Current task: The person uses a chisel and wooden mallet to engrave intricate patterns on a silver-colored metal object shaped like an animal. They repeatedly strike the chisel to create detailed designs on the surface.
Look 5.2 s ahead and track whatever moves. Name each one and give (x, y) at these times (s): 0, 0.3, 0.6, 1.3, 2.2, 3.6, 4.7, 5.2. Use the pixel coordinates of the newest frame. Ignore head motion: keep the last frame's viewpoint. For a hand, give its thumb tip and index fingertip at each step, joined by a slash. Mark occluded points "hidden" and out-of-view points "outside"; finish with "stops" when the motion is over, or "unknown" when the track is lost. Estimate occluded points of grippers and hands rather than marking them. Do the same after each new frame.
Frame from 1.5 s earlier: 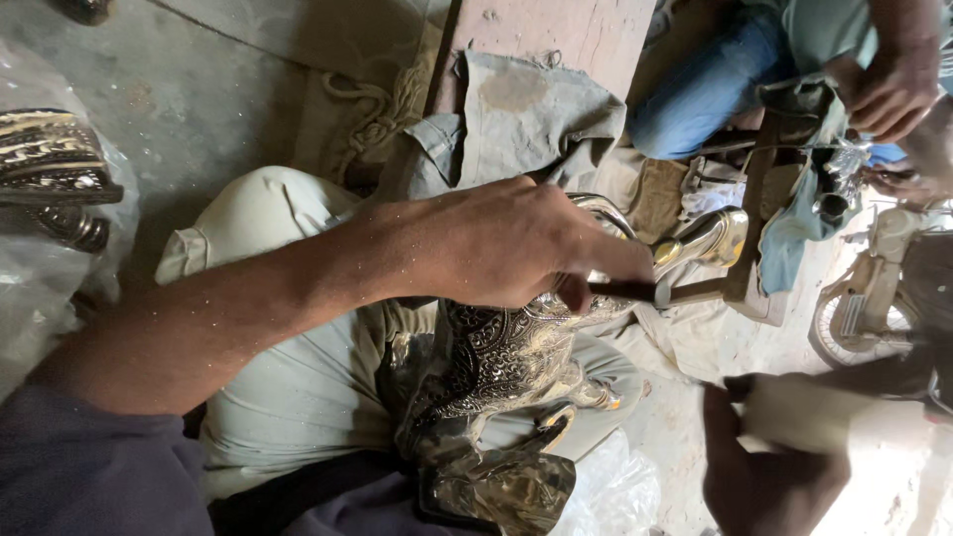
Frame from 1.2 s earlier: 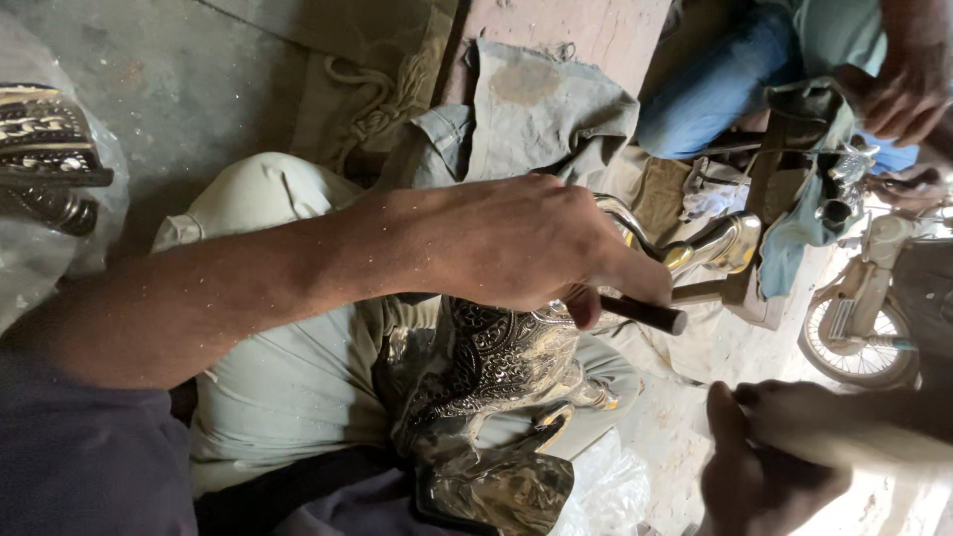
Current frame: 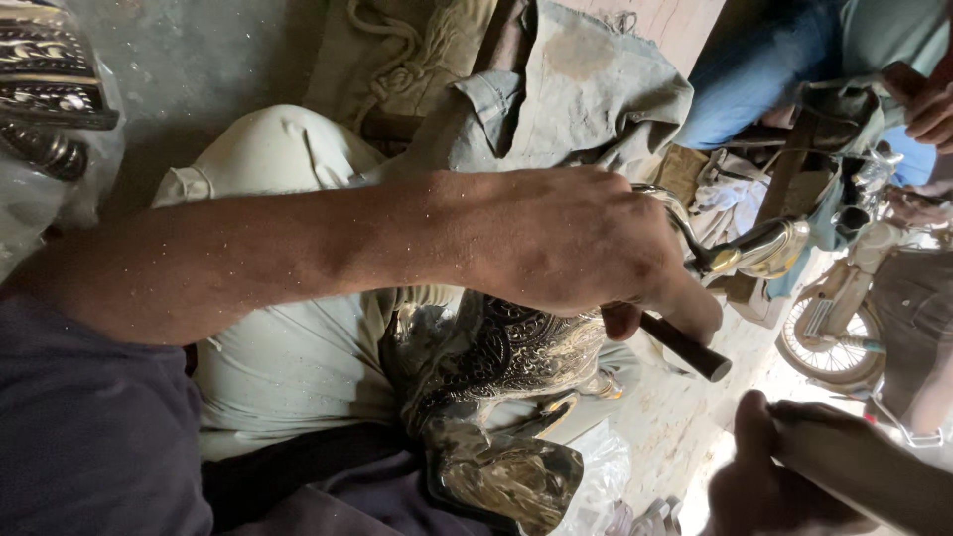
slim metal chisel: (667, 335) (658, 337) (647, 335) (541, 175) (554, 193) (567, 213) (548, 211) (546, 228)
flat wooden mallet: (871, 476) (813, 452) (852, 482) (870, 357) (732, 84) (704, 94) (635, 128) (617, 178)
left hand: (683, 275)/(723, 328) (675, 284)/(692, 318) (653, 291)/(693, 340) (572, 226)/(544, 177) (584, 225)/(556, 182) (571, 254)/(570, 199) (572, 242)/(544, 206) (571, 248)/(558, 201)
right hand: (757, 402)/(784, 422) (771, 411)/(801, 416) (751, 408)/(762, 393) (734, 415)/(813, 385) (891, 240)/(902, 188) (823, 260)/(803, 235) (838, 234)/(825, 199) (804, 253)/(792, 230)

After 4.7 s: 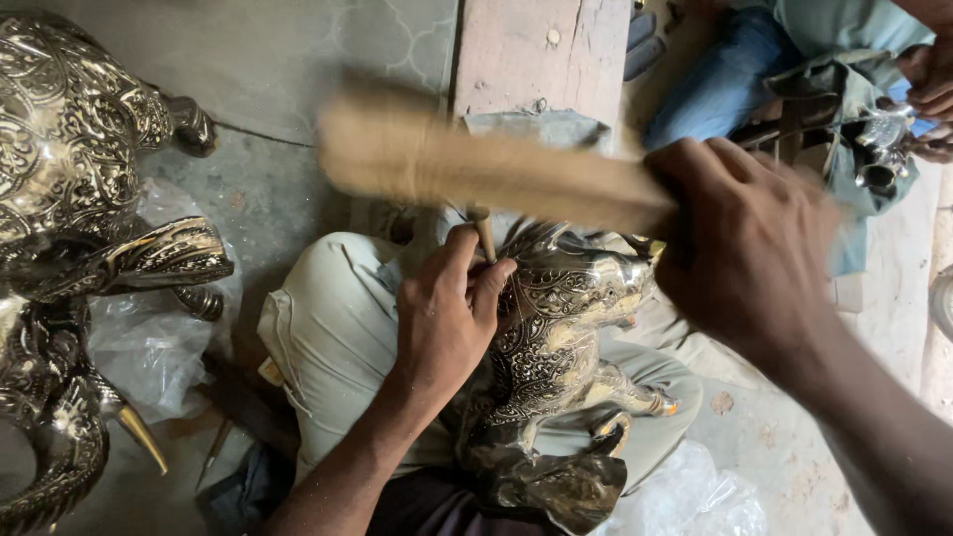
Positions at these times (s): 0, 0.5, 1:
flat wooden mallet: (514, 176) (533, 209) (529, 129)
right hand: (678, 201)/(658, 180) (686, 220)/(670, 206) (697, 223)/(681, 201)

